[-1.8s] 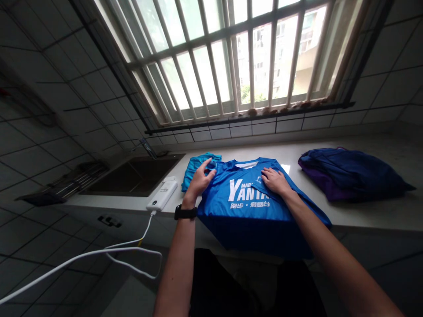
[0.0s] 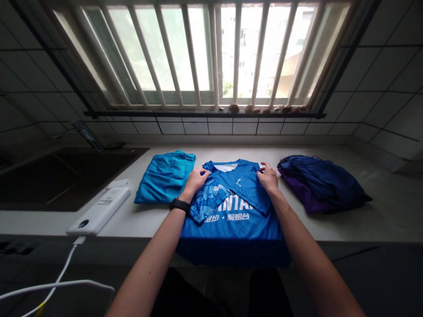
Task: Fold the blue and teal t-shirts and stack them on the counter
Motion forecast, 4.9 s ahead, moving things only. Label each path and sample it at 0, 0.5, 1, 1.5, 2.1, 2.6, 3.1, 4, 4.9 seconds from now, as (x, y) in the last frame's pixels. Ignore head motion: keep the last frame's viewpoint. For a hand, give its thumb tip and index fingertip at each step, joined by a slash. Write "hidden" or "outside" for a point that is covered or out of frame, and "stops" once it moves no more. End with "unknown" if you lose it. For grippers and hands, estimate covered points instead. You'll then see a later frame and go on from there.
blue t-shirt with white print: (233, 207) (233, 210) (234, 211) (234, 212) (233, 216) (237, 232) (237, 212) (235, 205) (235, 195)
left hand: (211, 172)/(210, 173) (214, 177)/(208, 168) (217, 182)/(211, 169) (217, 183)/(215, 178) (201, 174)/(201, 169) (198, 226)/(211, 219) (210, 184)/(220, 179) (211, 169)/(219, 164) (208, 149)/(217, 149)
right hand: (258, 171)/(260, 164) (259, 176)/(254, 169) (255, 169)/(251, 172) (251, 174)/(255, 175) (261, 173)/(267, 169) (273, 222)/(273, 223) (262, 182)/(257, 182) (254, 167)/(249, 169) (255, 149)/(253, 147)

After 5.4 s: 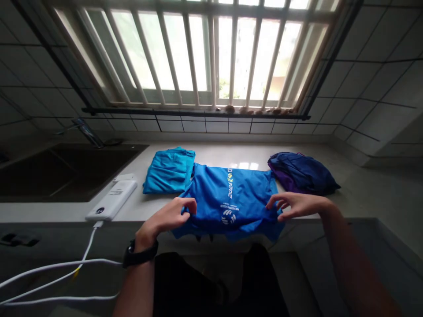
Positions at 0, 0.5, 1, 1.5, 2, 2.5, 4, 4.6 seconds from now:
left hand: (189, 213)/(197, 214) (207, 200)/(209, 192) (206, 199)/(208, 190) (210, 189)/(211, 180) (196, 204)/(200, 205) (187, 220)/(196, 217) (208, 168)/(217, 164) (223, 197)/(223, 187)
right hand: (275, 214)/(269, 210) (247, 182)/(247, 173) (250, 179)/(250, 170) (239, 181)/(239, 173) (269, 213)/(263, 198) (286, 211)/(285, 217) (250, 180)/(252, 177) (252, 175)/(253, 168)

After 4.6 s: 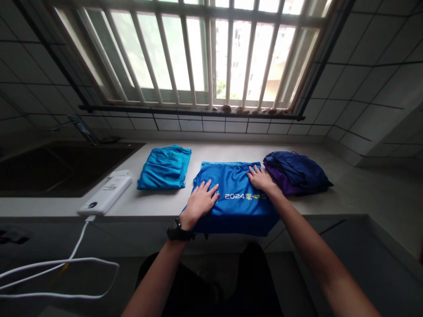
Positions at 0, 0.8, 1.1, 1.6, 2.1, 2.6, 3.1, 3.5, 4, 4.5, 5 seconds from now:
blue t-shirt with white print: (235, 197) (230, 188) (228, 188) (228, 193) (229, 180) (225, 185) (235, 198) (235, 197) (235, 193) (233, 191) (225, 187)
left hand: (218, 194)/(218, 185) (220, 197)/(217, 190) (203, 219)/(215, 205) (197, 222)/(204, 217) (196, 160)/(191, 153) (213, 188)/(211, 180) (218, 222)/(219, 202) (202, 215)/(218, 206) (214, 184)/(210, 178) (225, 193)/(226, 183) (213, 184)/(204, 175)
right hand: (248, 173)/(248, 166) (244, 183)/(247, 174) (258, 227)/(245, 202) (274, 217)/(262, 214) (259, 160)/(257, 149) (239, 185)/(240, 175) (239, 196)/(230, 185) (257, 222)/(240, 213) (260, 187)/(255, 188) (244, 192)/(242, 181) (239, 181)/(237, 170)

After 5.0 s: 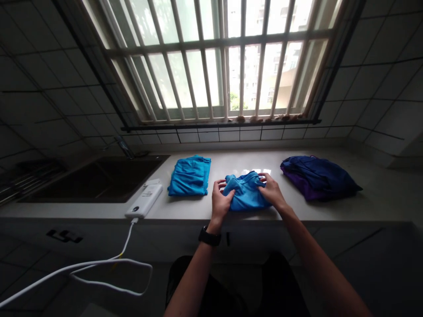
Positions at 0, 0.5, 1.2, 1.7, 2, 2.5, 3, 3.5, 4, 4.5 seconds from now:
blue t-shirt with white print: (246, 191) (185, 173) (188, 168) (188, 169) (188, 169) (187, 170) (185, 168) (186, 160) (186, 166) (188, 165)
left hand: (234, 189)/(225, 181) (189, 175)/(181, 175) (199, 175)/(197, 171) (230, 182)/(233, 178) (229, 184)/(232, 180) (206, 177)/(205, 171) (197, 172)/(191, 165) (186, 144)/(185, 146) (204, 168)/(198, 157) (193, 177)/(185, 165)
right hand: (258, 186)/(255, 175) (194, 160)/(190, 154) (261, 194)/(254, 187) (275, 195)/(269, 188) (274, 195)/(267, 189) (270, 202)/(263, 192) (269, 203)/(262, 194) stops

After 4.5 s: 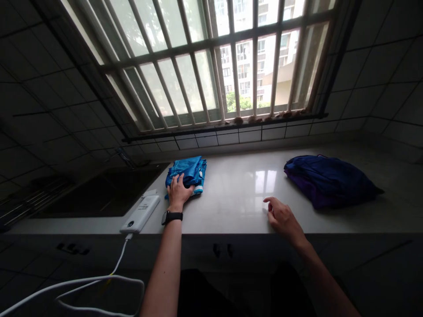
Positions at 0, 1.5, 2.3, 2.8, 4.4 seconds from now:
blue t-shirt with white print: (186, 173) (185, 180) stops
dark navy garment: (332, 178) (332, 178) (332, 178) (332, 178) (253, 182)
left hand: (191, 186)/(183, 174) (194, 189)/(196, 184) (225, 178)/(226, 175) (220, 183)/(223, 181) (230, 187)/(229, 184)
right hand: (272, 212)/(263, 204) (271, 212)/(262, 205) (272, 213)/(262, 207) (272, 213)/(263, 207) (273, 129)/(270, 133)

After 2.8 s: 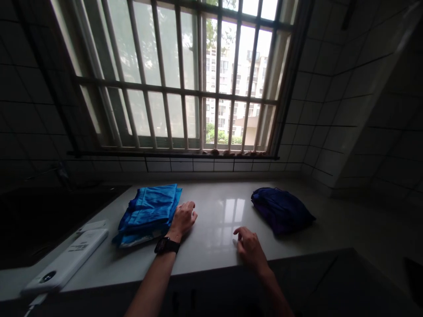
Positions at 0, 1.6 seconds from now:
dark navy garment: (284, 208) (227, 211)
left hand: (193, 212)/(195, 211) (203, 217)/(202, 214)
right hand: (243, 244)/(234, 238) (245, 168)/(242, 170)

